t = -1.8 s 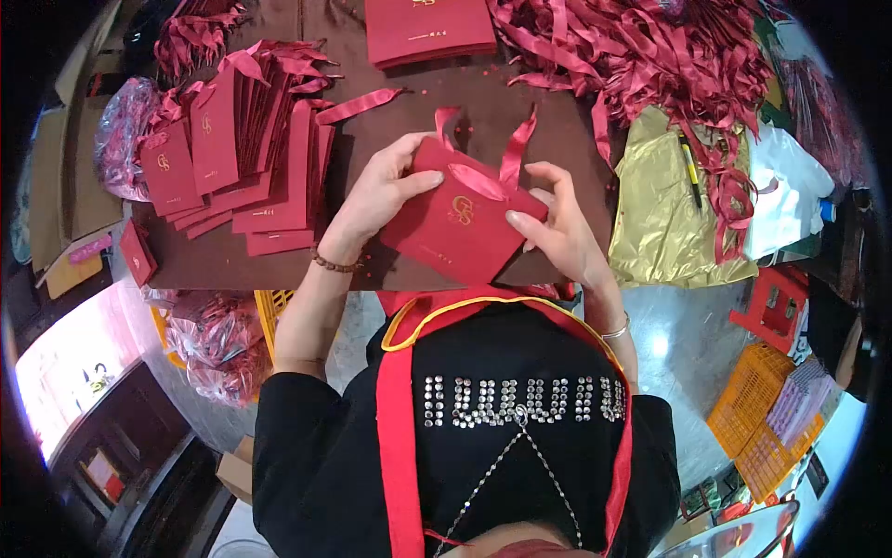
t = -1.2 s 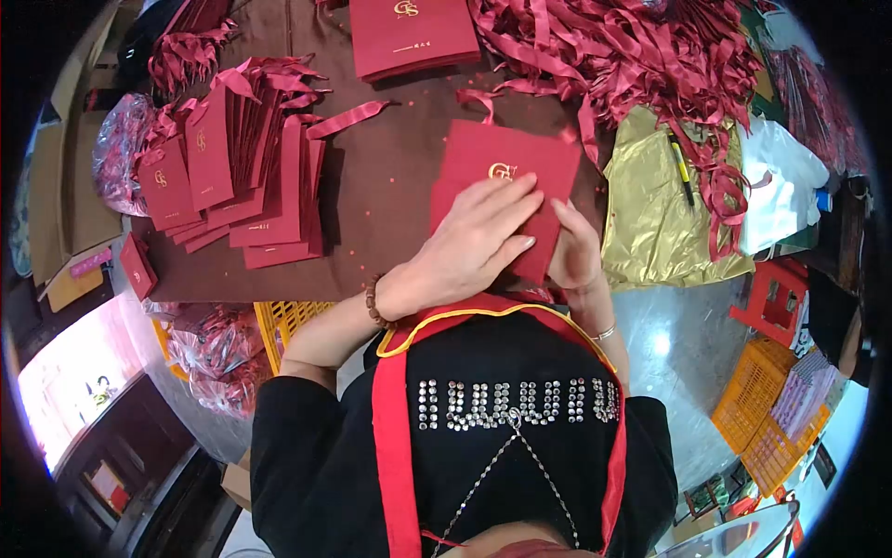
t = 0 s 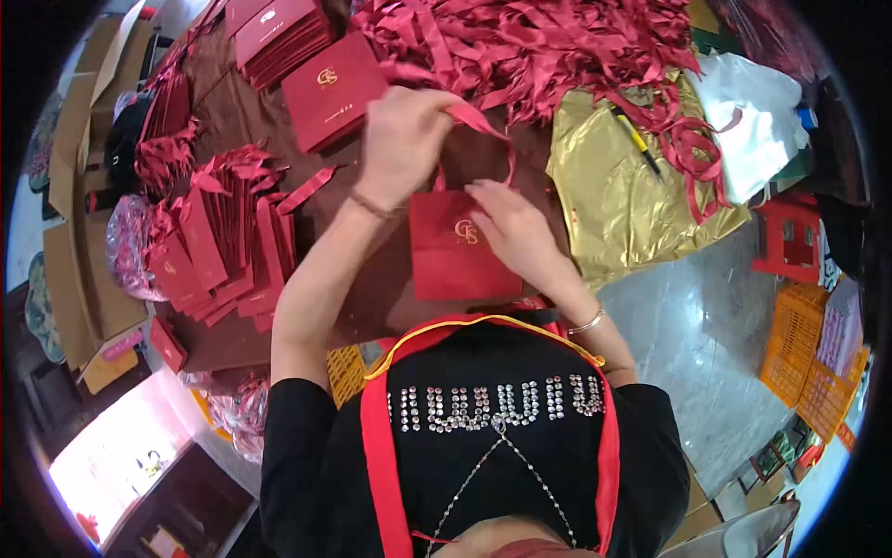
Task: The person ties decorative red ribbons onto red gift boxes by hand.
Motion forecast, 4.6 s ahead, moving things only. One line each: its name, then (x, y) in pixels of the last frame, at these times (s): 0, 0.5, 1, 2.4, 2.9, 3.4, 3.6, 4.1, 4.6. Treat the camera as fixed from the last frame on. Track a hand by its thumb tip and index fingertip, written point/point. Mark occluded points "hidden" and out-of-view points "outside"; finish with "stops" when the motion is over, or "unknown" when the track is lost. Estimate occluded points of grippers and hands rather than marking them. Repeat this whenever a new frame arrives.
red paper gift bag with gold logo: (463, 244) (457, 243) (457, 253) (465, 264) (463, 268) stops
red satin ribbon: (467, 114) (367, 233) (325, 269) (337, 264) (340, 257) (343, 261) stops
left hand: (440, 115)/(454, 99) (348, 240)/(358, 231) (413, 239)/(413, 227) (432, 242)/(428, 242) (433, 239)/(427, 244) (435, 252)/(430, 249) (431, 248)/(428, 248) (431, 248)/(428, 248) (436, 257)/(431, 254)
right hand: (479, 215)/(475, 189) (476, 184)/(460, 170) (458, 216)/(459, 201) (458, 232)/(454, 219) (456, 236)/(449, 224) (455, 236)/(446, 224) (455, 240)/(445, 228) (451, 244)/(443, 236) (452, 245)/(440, 238)

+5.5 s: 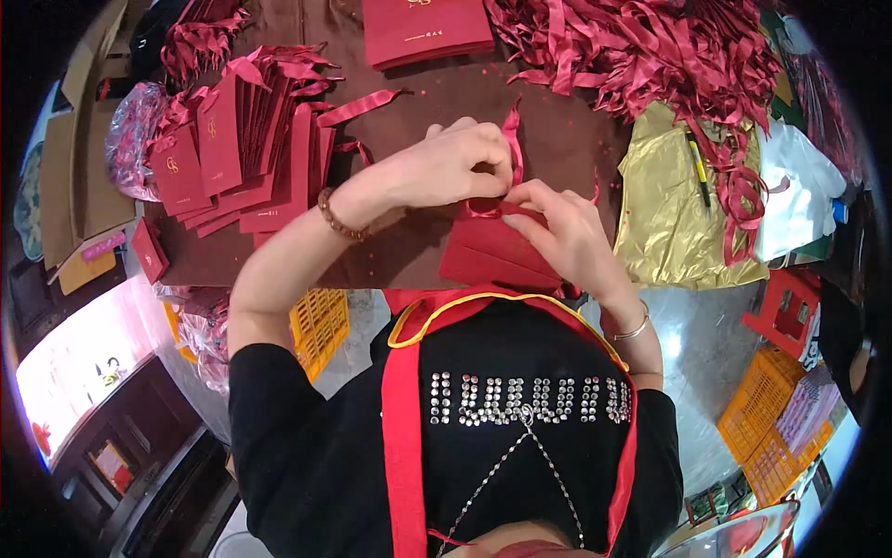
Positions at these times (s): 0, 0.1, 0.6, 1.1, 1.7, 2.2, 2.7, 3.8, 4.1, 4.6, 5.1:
red satin ribbon: (478, 212) (474, 214) (434, 207) (427, 212) (470, 217) (429, 202) (435, 192) (426, 163) (495, 177) (462, 195) (466, 192)
left hand: (495, 188)/(492, 182) (498, 190)/(493, 186) (490, 214)/(482, 214) (516, 159)/(506, 170) (470, 197)/(473, 139) (356, 219)/(371, 197) (363, 178)/(377, 159) (311, 112)/(328, 84) (510, 202)/(514, 177) (525, 226)/(537, 205) (525, 220)/(535, 201)
right hand: (515, 218)/(516, 201) (514, 219)/(516, 204) (513, 224)/(512, 208) (506, 227)/(496, 210) (509, 203)/(504, 181) (522, 187)/(520, 169) (566, 215)/(564, 194) (560, 228)/(563, 212) (560, 235)/(562, 221) (552, 231)/(551, 219) (548, 229)/(549, 217)

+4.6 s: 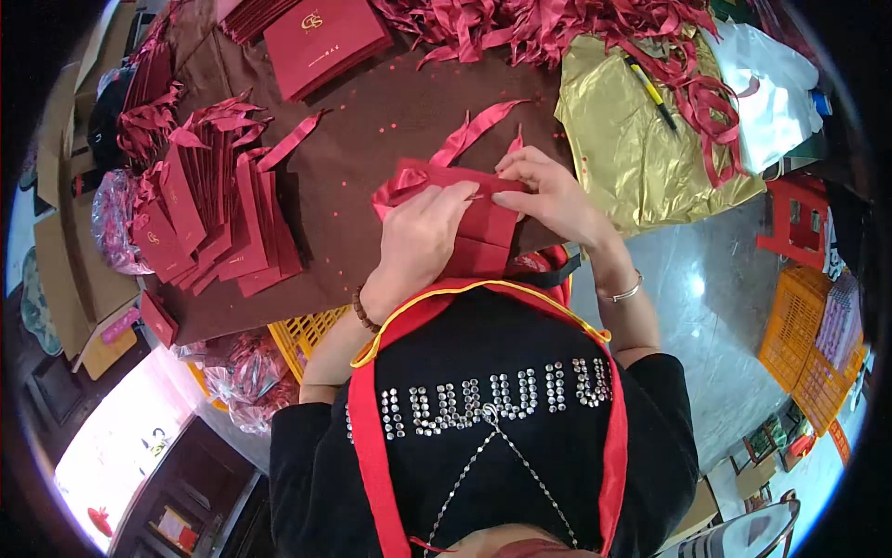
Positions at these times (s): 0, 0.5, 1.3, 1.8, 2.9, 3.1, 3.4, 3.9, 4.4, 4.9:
red paper gift bag with gold logo: (457, 219) (455, 221) (455, 220) (454, 220) (446, 222) (442, 225) (453, 229) (429, 242) stops
red satin ribbon: (390, 193) (393, 188) (391, 188) (391, 187) (387, 208) (388, 209) (393, 227) (400, 254) (401, 255) (409, 250)
left hand: (464, 204)/(468, 179) (461, 199)/(466, 176) (468, 194)/(475, 184) (462, 197)/(462, 179) (458, 215)/(463, 203) (466, 215)/(467, 208) (458, 207)/(453, 200) (451, 195)/(441, 200) (453, 206)/(448, 214) (455, 192)/(450, 199)
right hand: (498, 201)/(496, 189) (494, 200)/(494, 187) (493, 198)/(493, 187) (490, 198)/(490, 187) (487, 204)/(486, 190) (486, 209)/(483, 193) (482, 211)/(478, 192) (467, 234)/(473, 204) (472, 228)/(478, 206) (476, 220)/(473, 202)

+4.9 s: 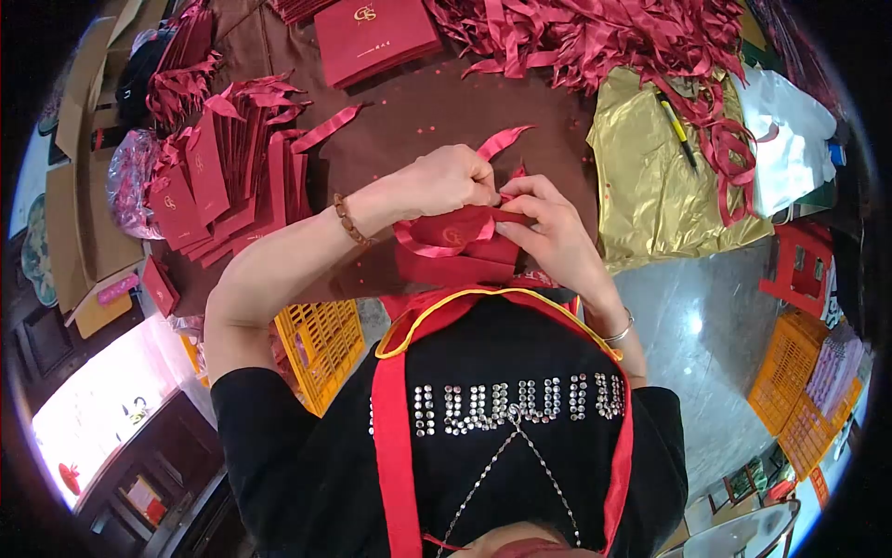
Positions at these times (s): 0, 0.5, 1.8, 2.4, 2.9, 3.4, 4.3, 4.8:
red paper gift bag with gold logo: (457, 243) (441, 245) (437, 184) (194, 158) (200, 152) stops
red satin ribbon: (435, 250) (472, 237) (472, 137) (190, 127) (191, 120) stops
red paper gift bag with gold logo: (375, 35) (375, 35) (375, 35) (375, 35) (373, 25) (416, 83) (507, 178) (503, 181)
red satin ribbon: hidden hidden hidden hidden hidden hidden outside (366, 63)
red satin ribbon: hidden hidden hidden hidden hidden hidden outside (399, 57)
left hand: (486, 201)/(480, 207) (501, 112)/(491, 124) (393, 194)/(397, 144) (213, 170)/(197, 146) (347, 38)/(306, 40) (377, 105)/(348, 79) (282, 13)/(282, 7) (357, 14)/(362, 9)
right hand: (504, 229)/(503, 212) (487, 246)/(487, 232) (521, 168)/(535, 123) (516, 173)/(513, 150) (436, 83)/(449, 39) (465, 115)/(502, 58) (564, 148)/(568, 120) (502, 139)/(507, 113)

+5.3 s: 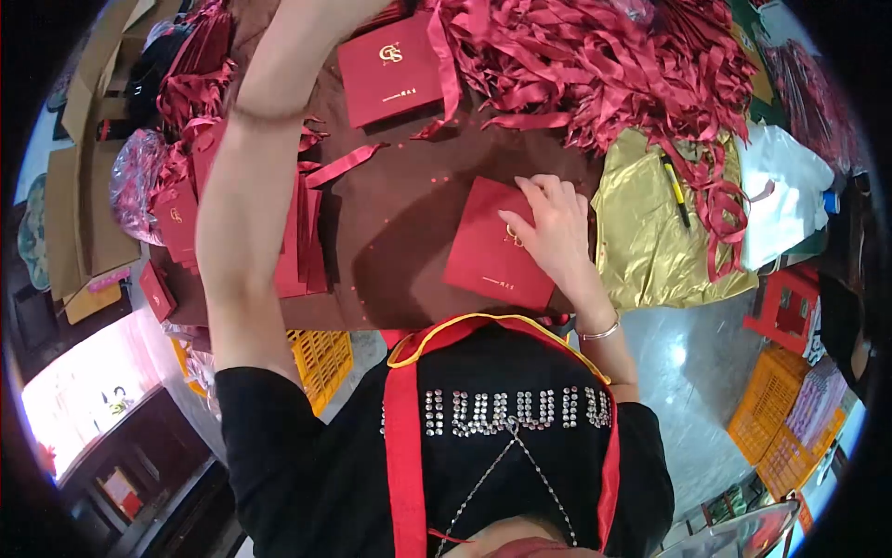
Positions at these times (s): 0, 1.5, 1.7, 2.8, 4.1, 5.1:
red paper gift bag with gold logo: (505, 243) (498, 272) (499, 273) (498, 279) (479, 296) (482, 291)
red satin ribbon: (446, 77) (440, 186) (442, 187) (446, 188) (474, 171) (447, 232)
red satin ribbon: (440, 42) (448, 90) stops
left hand: outside (466, 240)/(465, 231) (472, 238)/(471, 233) (476, 259)/(477, 251) (457, 249)/(455, 254) (488, 174)/(488, 185)
right hand: (509, 214)/(523, 182) (502, 236)/(493, 225) (501, 236)/(492, 226) (498, 245)/(486, 233) (484, 277)/(483, 262) (488, 268)/(479, 253)

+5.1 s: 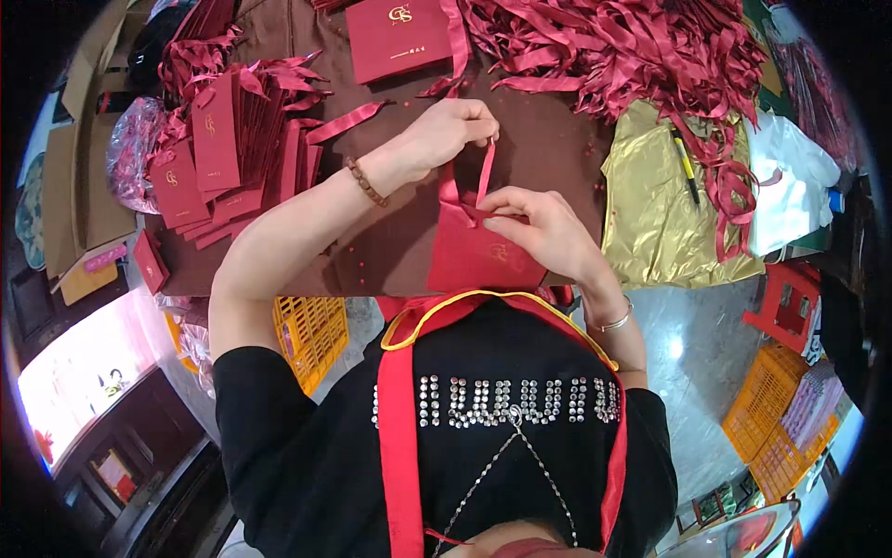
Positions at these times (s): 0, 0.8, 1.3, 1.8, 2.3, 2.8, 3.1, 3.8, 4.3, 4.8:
red satin ribbon: (453, 188) (433, 211) (425, 197) (438, 213) (499, 222) (498, 220) (474, 201) (454, 210) stops
left hand: (498, 130)/(497, 142) (383, 229)/(393, 212) (374, 226)/(392, 209) (441, 175)/(461, 169) (494, 219)/(511, 212) (498, 228)/(499, 222) (507, 226)/(505, 221) (522, 228)/(522, 222) (509, 230)/(511, 224) (517, 227)/(518, 225)
right hand: (495, 225)/(486, 211) (507, 207)/(503, 190) (551, 239)/(559, 209) (536, 242)/(545, 209) (539, 238)/(545, 213) (538, 220)/(530, 217) (538, 221)/(531, 218) (535, 237)/(533, 220) stops

